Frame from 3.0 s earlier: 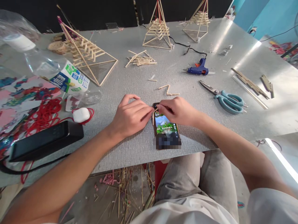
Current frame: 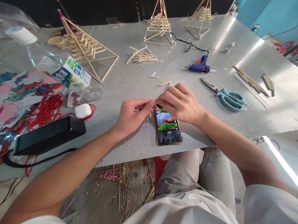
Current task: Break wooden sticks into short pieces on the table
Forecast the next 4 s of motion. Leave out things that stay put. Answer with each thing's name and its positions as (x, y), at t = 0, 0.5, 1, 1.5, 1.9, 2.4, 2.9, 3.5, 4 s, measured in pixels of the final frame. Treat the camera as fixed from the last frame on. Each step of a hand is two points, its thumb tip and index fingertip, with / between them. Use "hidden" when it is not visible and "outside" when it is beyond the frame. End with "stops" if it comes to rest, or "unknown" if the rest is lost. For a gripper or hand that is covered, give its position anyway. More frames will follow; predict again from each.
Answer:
short wooden stick: (154, 107) (155, 106) (159, 104) (159, 101) (156, 103) (155, 105) (155, 106) (155, 103) (157, 108)
left hand: (157, 102)/(157, 110) (158, 104)/(158, 110) (158, 105)/(159, 111) (156, 104)/(159, 106) (156, 104)/(158, 109) (158, 105)/(156, 113) (159, 107)/(155, 116) (154, 102)/(155, 108) (160, 109)/(160, 110)
right hand: (161, 103)/(158, 106) (161, 103)/(160, 105) (168, 88)/(165, 88) (171, 91)/(162, 90) (161, 102)/(157, 104) (161, 107)/(162, 106) (159, 108)/(161, 108) (159, 102)/(162, 105) (160, 104)/(162, 107)

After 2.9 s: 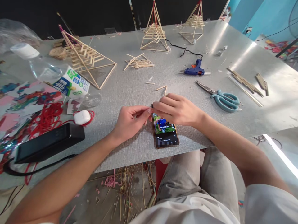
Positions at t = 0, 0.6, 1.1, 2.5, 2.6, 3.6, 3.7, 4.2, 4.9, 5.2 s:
left hand: (155, 111)/(151, 119) (150, 106)/(151, 112) (156, 113)/(156, 113) (155, 111)/(158, 111) (154, 111)/(157, 111) (153, 110)/(157, 109) (152, 110)/(157, 109) (153, 110)/(156, 114) (149, 107)/(151, 115) (147, 105)/(151, 112)
right hand: (155, 112)/(157, 111) (155, 106)/(158, 108) (156, 108)/(159, 110) (156, 107)/(160, 108) (157, 106)/(159, 108) (158, 104)/(157, 107) (158, 103)/(157, 108) (156, 109)/(157, 111) (162, 108)/(152, 108) (166, 98)/(157, 99)

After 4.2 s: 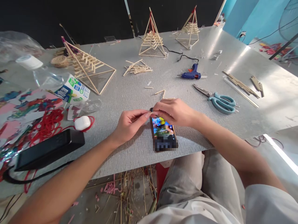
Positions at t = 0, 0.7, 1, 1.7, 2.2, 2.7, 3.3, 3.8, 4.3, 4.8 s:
short wooden stick: (150, 113) (150, 111) (147, 110) (151, 109) (151, 108) (151, 108) (152, 112) (148, 114) (143, 116) (141, 113)
left hand: (152, 114)/(155, 118) (147, 110)/(150, 119) (145, 109)/(150, 116) (149, 112)/(152, 119) (151, 114)/(154, 118) (152, 113)/(154, 119) (153, 118)/(156, 123) (153, 114)/(154, 120) (155, 116)/(153, 117) (152, 111)/(152, 115)
right hand: (154, 113)/(156, 115) (160, 112)/(151, 112) (164, 102)/(155, 102) (152, 109)/(155, 116) (152, 108)/(151, 109) (152, 111)/(152, 109) (153, 110)/(153, 111) (151, 112)/(153, 110) (151, 111)/(152, 108) (152, 107)/(156, 106)

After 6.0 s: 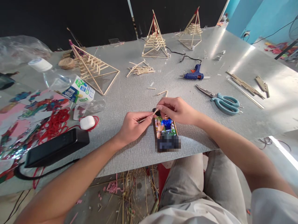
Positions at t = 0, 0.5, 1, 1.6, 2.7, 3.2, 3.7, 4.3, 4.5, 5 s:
short wooden stick: (148, 117) (150, 118) (151, 117) (155, 112) (155, 112) (156, 109) (155, 109) (154, 110) (155, 115) (153, 109)
left hand: (155, 117)/(158, 119) (153, 118)/(158, 122) (152, 118)/(157, 123) (155, 116)/(160, 116) (155, 118)/(159, 121) (152, 114)/(154, 113) (153, 112)/(155, 114) (155, 114)/(157, 120) (156, 119)/(160, 122) (153, 117)/(161, 117)
right hand: (157, 108)/(159, 113) (155, 109)/(160, 115) (154, 107)/(159, 115) (155, 106)/(160, 113) (154, 107)/(161, 113) (155, 101)/(159, 111) (156, 102)/(159, 111) (154, 107)/(157, 113) (154, 110)/(159, 117) (156, 105)/(157, 113)

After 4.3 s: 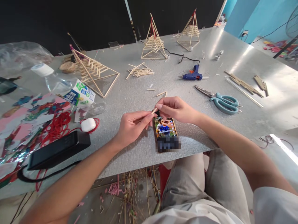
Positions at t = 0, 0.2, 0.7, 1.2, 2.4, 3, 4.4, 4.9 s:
short wooden stick: (154, 111) (155, 116) (153, 110) (149, 113) (148, 114) (138, 108) hidden hidden
short wooden stick: hidden hidden hidden (174, 109) (174, 107) (181, 115) hidden (188, 108)
left hand: (155, 115)/(157, 121) (155, 120)/(160, 123) (152, 118)/(161, 117) (154, 113)/(154, 114) (154, 115)/(155, 113) (146, 107)/(146, 106) unknown
right hand: (153, 108)/(157, 114) (153, 111)/(158, 118) (155, 106)/(156, 114) (155, 111)/(153, 114) (153, 114)/(155, 113) (170, 91)/(173, 123) (179, 96)/(181, 100) (184, 102)/(189, 105)

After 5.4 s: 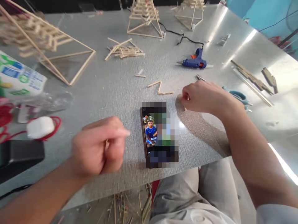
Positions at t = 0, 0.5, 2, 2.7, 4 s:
short wooden stick: hidden (129, 119) (141, 116) (143, 123) (145, 136)
left hand: (129, 131)/(131, 129) (140, 122)/(129, 90) (143, 121)/(149, 116) (145, 128)/(155, 125) (148, 138)/(157, 143)
right hand: (182, 100)/(189, 104) (150, 108)/(147, 103) (144, 114)/(147, 116) (149, 119)/(150, 120) (141, 141)/(146, 136)

